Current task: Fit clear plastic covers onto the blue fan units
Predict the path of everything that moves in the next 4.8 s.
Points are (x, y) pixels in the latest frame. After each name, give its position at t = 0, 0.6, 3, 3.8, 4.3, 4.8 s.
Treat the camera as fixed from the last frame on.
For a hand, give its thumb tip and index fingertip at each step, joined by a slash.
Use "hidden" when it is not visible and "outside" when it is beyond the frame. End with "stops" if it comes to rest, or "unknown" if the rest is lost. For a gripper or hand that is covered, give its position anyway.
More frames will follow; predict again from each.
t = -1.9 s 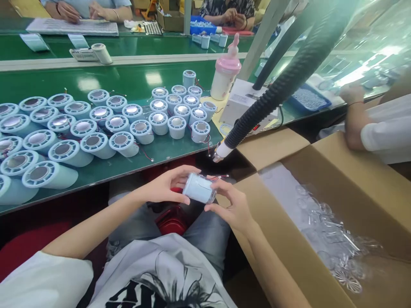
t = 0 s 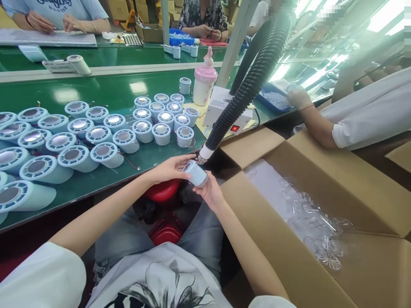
light blue fan unit: (195, 174) (188, 203) hidden hidden hidden hidden
clear plastic cover: (197, 175) (192, 203) hidden hidden hidden hidden
light blue fan unit: (107, 155) (107, 155) (126, 204) (177, 207) (178, 205) (179, 211)
clear plastic cover: hidden hidden (196, 218) (188, 207) (187, 205) (186, 210)
left hand: (191, 179)/(198, 156) (180, 220)/(191, 187) (130, 181)/(139, 198) (182, 226)/(186, 193) (181, 217)/(186, 188) (177, 234)/(188, 191)
right hand: (205, 168)/(198, 173) (201, 186)/(191, 206) (200, 230)/(187, 210) (190, 204)/(196, 214) (194, 220)/(188, 202) (193, 229)/(192, 201)

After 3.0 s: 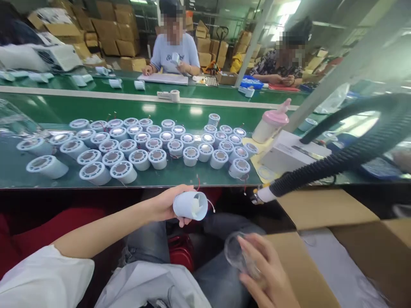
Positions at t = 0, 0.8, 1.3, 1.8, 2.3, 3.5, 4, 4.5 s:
light blue fan unit: (190, 205) (228, 231) (231, 230) (233, 237) (234, 241) (234, 237) (236, 240) (247, 210)
clear plastic cover: (243, 255) (237, 238) (236, 234) (237, 240) (236, 244) (236, 239) (237, 243) (248, 213)
left hand: (196, 188)/(196, 205) (225, 254)/(235, 221) (229, 244)/(236, 217) (224, 260)/(242, 221) (222, 263)/(242, 225) (227, 254)/(239, 222) (222, 258)/(241, 221) (237, 219)/(251, 199)
right hand: (242, 271)/(237, 240) (241, 236)/(244, 250) (239, 255)/(239, 232) (240, 264)/(245, 234) (247, 253)/(243, 233) (248, 242)/(243, 230) (241, 265)/(239, 230) (248, 226)/(253, 207)

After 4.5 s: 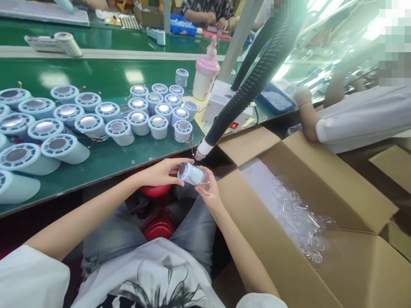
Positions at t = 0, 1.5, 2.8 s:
light blue fan unit: hidden (176, 198) (168, 207)
clear plastic cover: hidden (219, 185) (201, 217)
left hand: (185, 186)/(195, 162) (169, 207)/(193, 191) (177, 189)/(178, 197)
right hand: (195, 187)/(200, 168) (230, 190)/(221, 175) (216, 220)/(205, 220)

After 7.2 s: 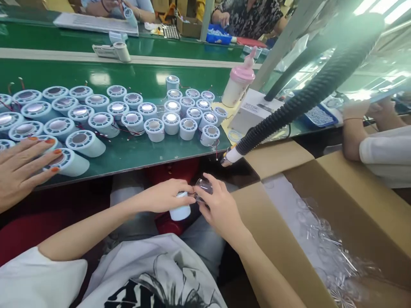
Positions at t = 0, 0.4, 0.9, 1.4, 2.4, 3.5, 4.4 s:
light blue fan unit: (180, 207) (192, 196) (200, 205) (201, 207) (204, 212) (203, 219) (201, 210)
clear plastic cover: (203, 190) (211, 205) (206, 206) (206, 208) (208, 213) (207, 220) (205, 211)
left hand: (195, 201)/(193, 203) (201, 212)/(200, 188) (198, 222)/(210, 193) (198, 226)/(210, 189) (194, 232)/(213, 195) (190, 239)/(210, 197) (194, 228)/(206, 193)
right hand: (205, 200)/(192, 187) (200, 210)/(203, 209) (218, 197)/(221, 210) (210, 225)/(210, 204) (216, 213)/(214, 201) (218, 213)/(212, 208) (218, 206)/(211, 205)

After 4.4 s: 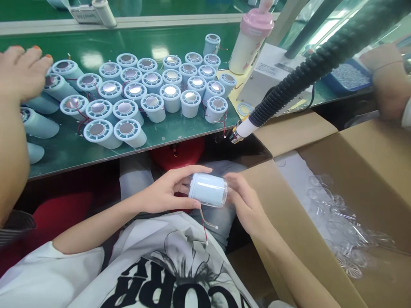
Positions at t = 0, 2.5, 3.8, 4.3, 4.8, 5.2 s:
light blue fan unit: (130, 133) (164, 157) (209, 182) (208, 187) (209, 194) (209, 195)
clear plastic cover: hidden (239, 197) (217, 186) (213, 189) (213, 194) (213, 195)
left hand: (201, 208)/(212, 173) (161, 156)/(170, 151) (208, 195)/(212, 168) (205, 202)/(214, 169) (200, 213)/(216, 174) (197, 213)/(217, 176)
right hand: (225, 185)/(217, 185) (242, 201)/(231, 190) (217, 201)/(216, 180) (217, 206)/(219, 184) (223, 204)/(221, 182) (225, 189)/(220, 183)

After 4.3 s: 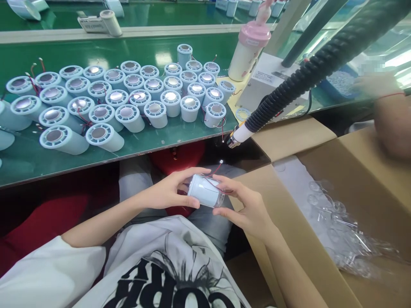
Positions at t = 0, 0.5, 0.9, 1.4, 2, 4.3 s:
light blue fan unit: (104, 137) (104, 137) (104, 137) (104, 137) (104, 137) (133, 166)
left hand: (202, 206)/(212, 172) (197, 217)/(213, 178) (194, 216)/(214, 180) (193, 216)/(215, 180) (199, 208)/(209, 176) (117, 155)/(139, 158)
right hand: (214, 210)/(216, 188) (219, 207)/(218, 186) (221, 192)/(218, 187) (222, 178)/(213, 196) (220, 192)/(221, 181) (242, 194)/(231, 183)

